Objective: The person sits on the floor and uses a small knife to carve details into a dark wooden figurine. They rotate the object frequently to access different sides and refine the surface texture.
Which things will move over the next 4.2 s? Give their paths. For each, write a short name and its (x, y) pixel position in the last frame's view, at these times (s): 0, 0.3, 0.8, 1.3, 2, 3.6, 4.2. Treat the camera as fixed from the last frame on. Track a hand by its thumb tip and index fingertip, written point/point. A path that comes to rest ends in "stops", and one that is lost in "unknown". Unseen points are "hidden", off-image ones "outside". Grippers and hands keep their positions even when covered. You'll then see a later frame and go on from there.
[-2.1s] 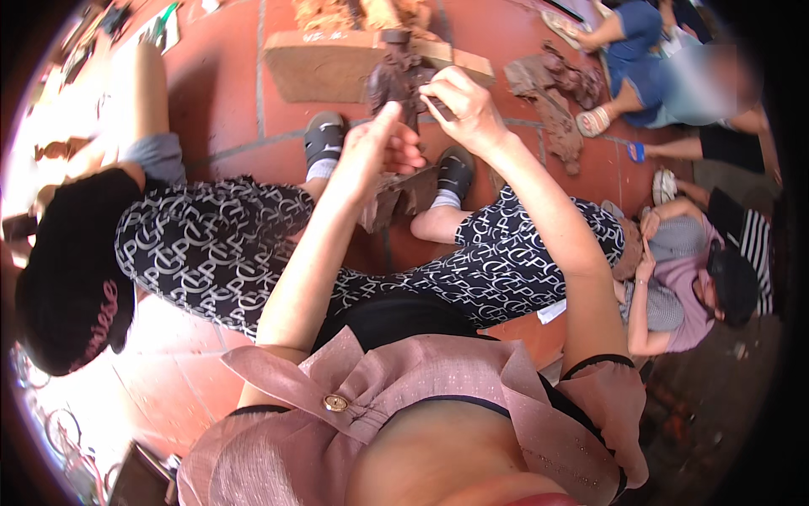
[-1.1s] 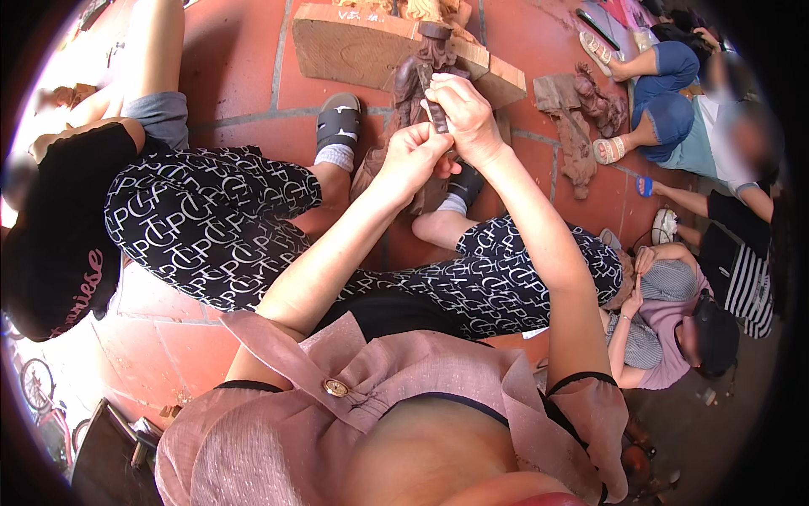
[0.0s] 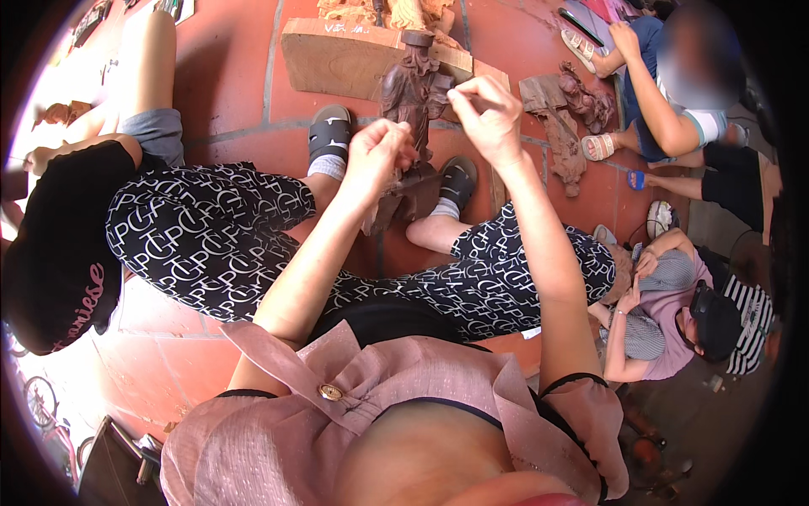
flat metal carving knife: (473, 96) (484, 67) (463, 68) (572, 47) (489, 68) (455, 51) (462, 71)
dark wooden robed figurine: (411, 119) (406, 124) (408, 120) (399, 127) (395, 127) (401, 132) (401, 132)
left hand: (404, 126)/(405, 139) (404, 122)/(374, 108) (409, 130)/(381, 120) (400, 126)/(366, 112) (401, 126)/(369, 107) (476, 86)/(481, 65) (450, 80)/(457, 68)
right hand: (454, 92)/(462, 94) (465, 62)/(466, 62) (438, 65)/(443, 63) (558, 29)/(553, 24) (509, 70)/(499, 57) (448, 85)/(438, 74) (425, 97)/(439, 77)

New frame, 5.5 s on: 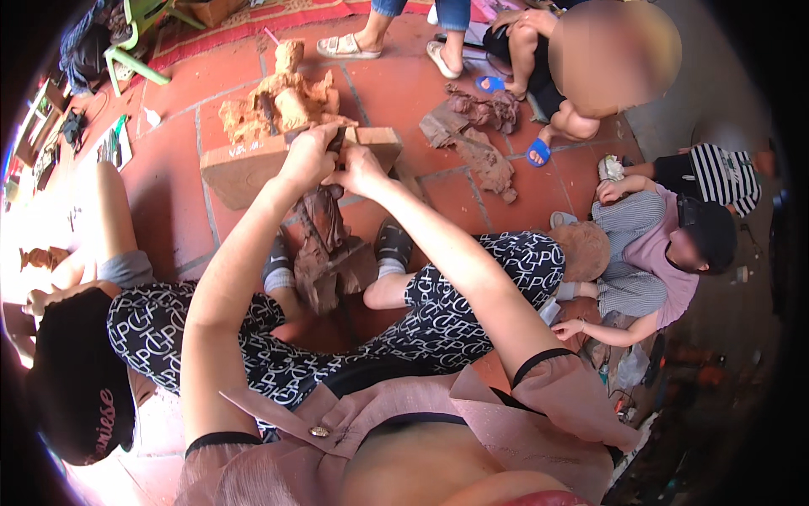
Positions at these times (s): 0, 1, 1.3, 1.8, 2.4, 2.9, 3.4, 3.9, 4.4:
flat metal carving knife: (338, 142) (348, 129) (342, 132) (336, 148) (339, 131) (341, 141) (347, 134) (346, 174) (346, 242)
left hand: (329, 157)/(333, 142) (337, 141)/(346, 135) (333, 149)/(343, 140) (331, 158)/(338, 146) (334, 144)/(337, 135) (335, 151)/(341, 143) (340, 152)/(342, 143) (337, 164)/(330, 152) (359, 252)/(352, 248)
right hand: (324, 187)/(330, 164) (328, 182)/(332, 163) (327, 181)/(333, 164) (324, 191)/(327, 169) (324, 180)/(334, 164) (328, 185)/(330, 165) (330, 185)/(332, 163) (338, 193)/(343, 179) (350, 233)/(338, 222)

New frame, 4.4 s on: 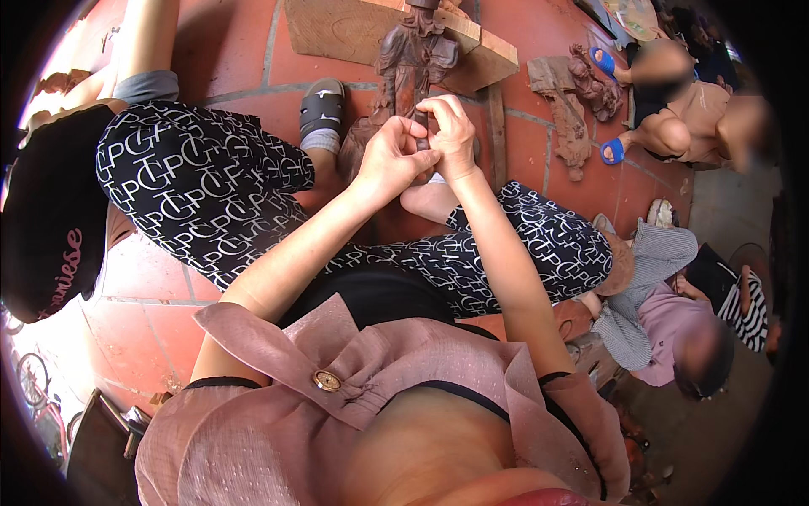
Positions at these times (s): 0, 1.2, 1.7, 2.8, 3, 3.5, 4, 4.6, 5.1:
flat metal carving knife: (422, 132) (419, 111) (418, 128) (418, 105) (417, 104) (417, 113) (415, 117) (417, 103) (424, 103)
left hand: (434, 148)/(426, 141) (433, 133)/(431, 135) (433, 145)/(435, 143) (430, 124)/(438, 126) (426, 123)/(432, 124) (428, 134)/(436, 137) (425, 139)/(434, 142) (432, 124)/(440, 126) (439, 120)/(448, 123)
right hand: (428, 124)/(422, 107) (413, 112)/(417, 101) (414, 118)/(420, 108) (419, 97)/(420, 87) (415, 100)/(416, 87) (406, 108)/(416, 97) (416, 110)/(417, 95) (417, 95)/(418, 83) (416, 95)/(422, 81)

